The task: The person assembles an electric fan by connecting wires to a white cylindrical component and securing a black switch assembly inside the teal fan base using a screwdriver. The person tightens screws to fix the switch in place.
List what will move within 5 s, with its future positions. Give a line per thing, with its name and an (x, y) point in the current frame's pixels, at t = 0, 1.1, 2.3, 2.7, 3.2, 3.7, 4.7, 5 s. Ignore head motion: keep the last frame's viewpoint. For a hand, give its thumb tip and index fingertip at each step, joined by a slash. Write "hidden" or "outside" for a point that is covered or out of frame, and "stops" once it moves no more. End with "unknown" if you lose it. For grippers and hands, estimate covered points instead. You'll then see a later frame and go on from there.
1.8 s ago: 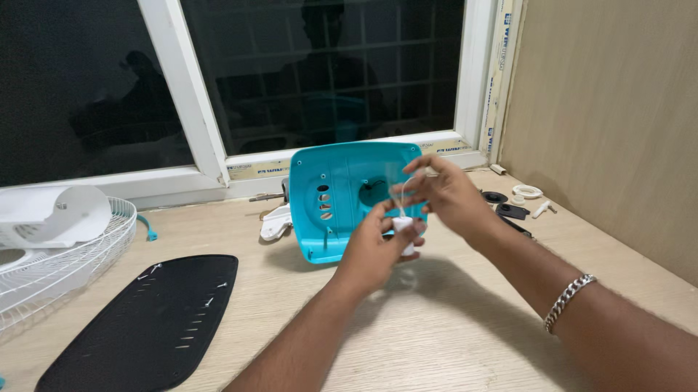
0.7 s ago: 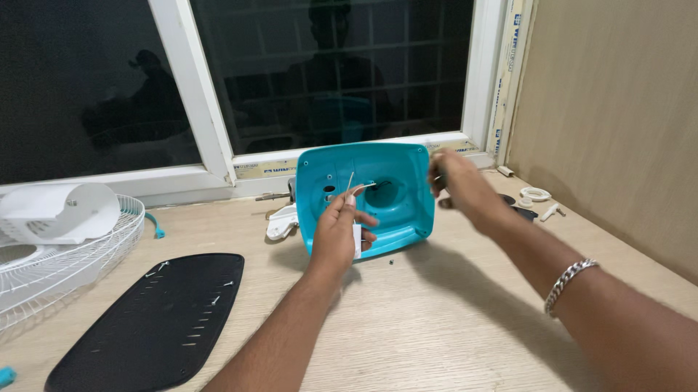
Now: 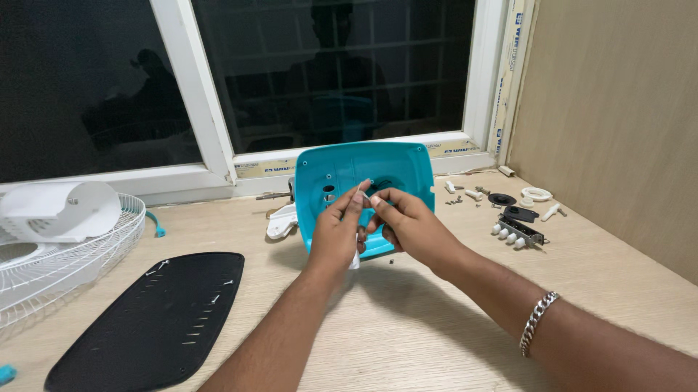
green screwdriver: hidden (375, 209) (402, 192) (418, 186) (393, 209) (375, 200) hidden hidden
left hand: (361, 193)/(372, 182) (357, 197)/(363, 190) (370, 199)/(374, 199) (381, 203)/(382, 205) (353, 193)/(358, 196) (364, 196)/(368, 196) (370, 197)/(375, 199) (369, 196)/(376, 200)
right hand: (376, 199)/(365, 209) (377, 195)/(361, 206) (381, 194)/(375, 192) (388, 187)/(401, 179) (396, 190)/(385, 207) (382, 199)/(374, 219) stops

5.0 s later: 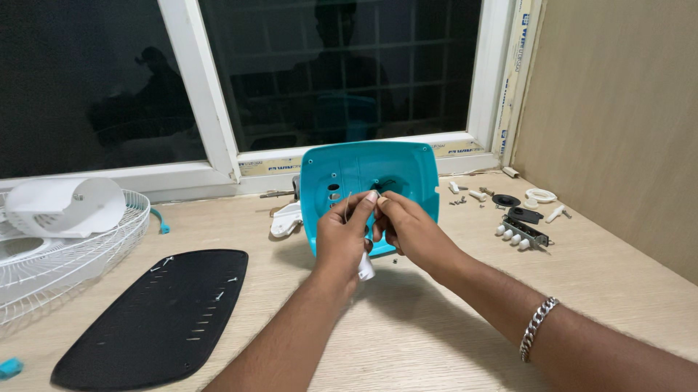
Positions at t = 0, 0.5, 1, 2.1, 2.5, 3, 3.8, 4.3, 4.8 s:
white cylindrical capacitor with leads: (365, 265) (358, 257) (355, 254) (358, 254) (370, 257) (347, 260) hidden hidden hidden
bundle of thin fan wires: hidden (374, 185) (374, 185) (374, 185) (374, 185) (374, 185) hidden hidden (381, 198)
left hand: (373, 196)/(381, 200) (352, 198)/(367, 192) (340, 200)/(354, 210) (355, 200)/(363, 195) (377, 200)/(384, 190) (348, 192)/(353, 180) (305, 190)/(300, 187) (301, 194)/(297, 203) (299, 199)/(296, 212)
right hand: (382, 199)/(377, 221) (438, 168)/(428, 155) (456, 222)/(461, 201) (397, 207)/(401, 196) (388, 200)/(380, 200) (402, 206)/(396, 191) (383, 204)/(377, 204) (380, 206)/(381, 209) (385, 207)/(385, 200)

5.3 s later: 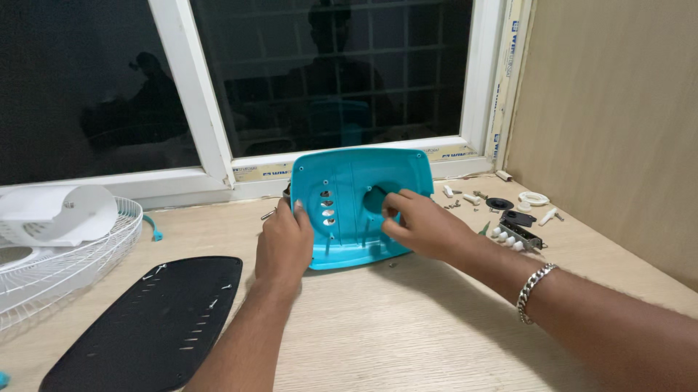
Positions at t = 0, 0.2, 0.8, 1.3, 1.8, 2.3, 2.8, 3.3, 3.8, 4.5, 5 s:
teal fan base: (362, 207) (370, 204) (377, 181) (368, 183) (365, 187) (361, 191) (361, 193) (359, 196) stops
white cylindrical capacitor with leads: hidden hidden (300, 234) (301, 241) hidden hidden hidden hidden hidden (282, 262) (284, 262)
bundle of thin fan wires: (381, 192) (389, 191) (395, 172) (399, 176) (396, 180) (398, 192) (391, 189) (402, 194) (386, 214) (376, 204) (370, 200)
left hand: (299, 206)/(298, 215) (324, 198)/(299, 203) (340, 165)/(327, 177) (327, 172)/(320, 176) (324, 178)/(317, 181) (321, 181)/(314, 184) (320, 181)/(311, 187) (318, 185)/(290, 183) (289, 165)/(267, 168) (308, 189)/(302, 192) (317, 184)/(294, 189)
right hand: (385, 223)/(388, 220) (379, 228)/(397, 225) (387, 191)/(404, 203) (397, 200)/(405, 188) (405, 200)/(409, 188) (417, 197)/(410, 200) (403, 190)/(398, 197) (412, 195)/(418, 200) (414, 203)/(398, 187) (385, 206)/(379, 201) (389, 214)/(377, 196)

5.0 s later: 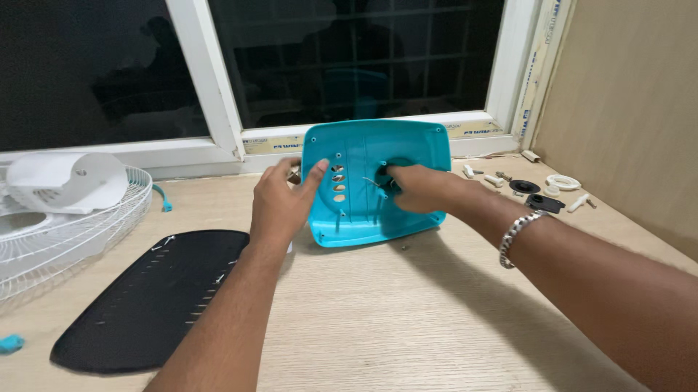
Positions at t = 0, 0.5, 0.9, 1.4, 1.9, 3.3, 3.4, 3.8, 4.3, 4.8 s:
white cylindrical capacitor with leads: (289, 246) (300, 200) (362, 220) (349, 233) (384, 230) (378, 183) (384, 171) stops
small metal screw: (405, 247) (405, 247) (405, 247) hidden hidden (415, 192) (408, 175) (394, 165) (389, 162) (384, 160)
bundle of thin fan wires: (385, 183) (401, 177) (401, 177) (401, 177) (401, 177) (401, 177) (401, 177) hidden hidden hidden
left hand: (326, 163)/(302, 167) (252, 124)/(265, 133) (348, 149)/(364, 165) (336, 163)/(344, 176) (390, 245)/(397, 208) (391, 191)/(376, 172) (390, 179)/(384, 166) (390, 170)/(379, 159) (388, 167)/(381, 160) (381, 168)/(374, 160)
right hand: (404, 198)/(391, 178) (409, 165)/(413, 161) (396, 248)/(394, 236) (408, 247)/(402, 239) (431, 245)/(415, 241) (427, 196)/(423, 193) (424, 181)/(421, 177) (405, 167)/(402, 164) (400, 162)/(407, 162) (393, 158)/(409, 161)

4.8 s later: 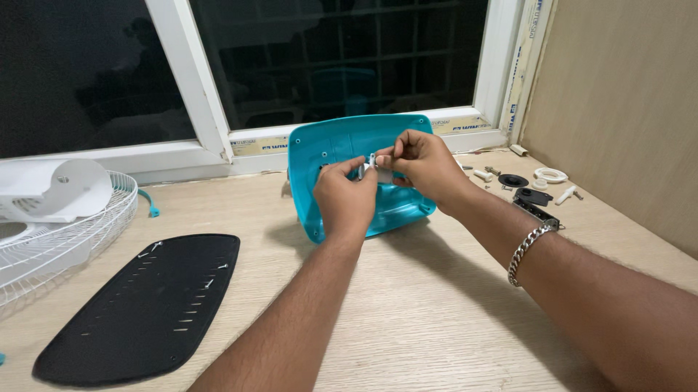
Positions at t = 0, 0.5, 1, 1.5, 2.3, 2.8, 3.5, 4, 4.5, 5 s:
white cylindrical capacitor with leads: (377, 173) (373, 176) (373, 173) (377, 171) (377, 179) (375, 183) (378, 184) (377, 184) (375, 183) (372, 186)
left hand: (370, 167)/(363, 159) (367, 172)/(354, 165) (368, 168)/(339, 153) (372, 171)/(355, 162) (300, 145)/(293, 143) (289, 150)/(298, 153) (294, 152)/(295, 153) stops
right hand: (382, 157)/(398, 159) (379, 158)/(397, 161) (384, 155)/(399, 155) (386, 155)/(380, 155) (382, 164)/(378, 161) (382, 168)/(385, 168) (384, 169)/(407, 174) (385, 167)/(407, 171) (380, 172)/(377, 163) (378, 171)/(371, 166)

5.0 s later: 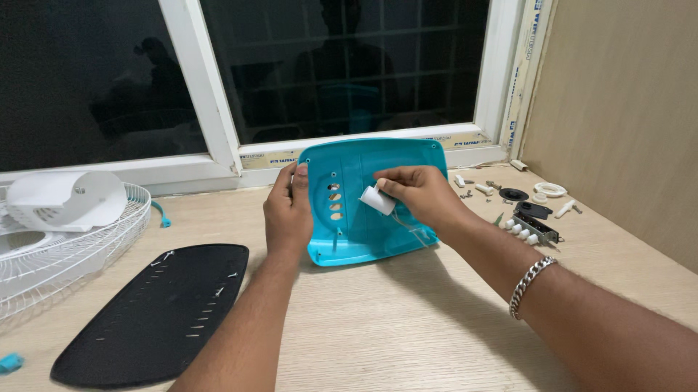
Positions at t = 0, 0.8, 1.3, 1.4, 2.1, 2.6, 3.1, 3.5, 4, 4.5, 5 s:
green screwdriver: (498, 220) (498, 220) (498, 220) (498, 220) (478, 221) (469, 95) (423, 175) (426, 175) (436, 184) (429, 189) (427, 193)
left hand: (305, 169)/(304, 168) (296, 170)/(304, 170) (321, 165)/(299, 151) (348, 168)/(332, 152) (383, 190)/(380, 181) (387, 192)/(381, 181) (397, 212)/(375, 181) (335, 167)/(284, 145) (329, 181)/(317, 180) stops
right hand: (383, 186)/(376, 180) (379, 188)/(381, 174) (466, 179)/(485, 186) (463, 216)/(489, 212) (462, 239)/(482, 223) (473, 93)/(465, 87) (421, 183)/(415, 166) (416, 191)/(417, 173) (415, 194)/(426, 178) (411, 198)/(419, 184) (411, 203)/(416, 185)

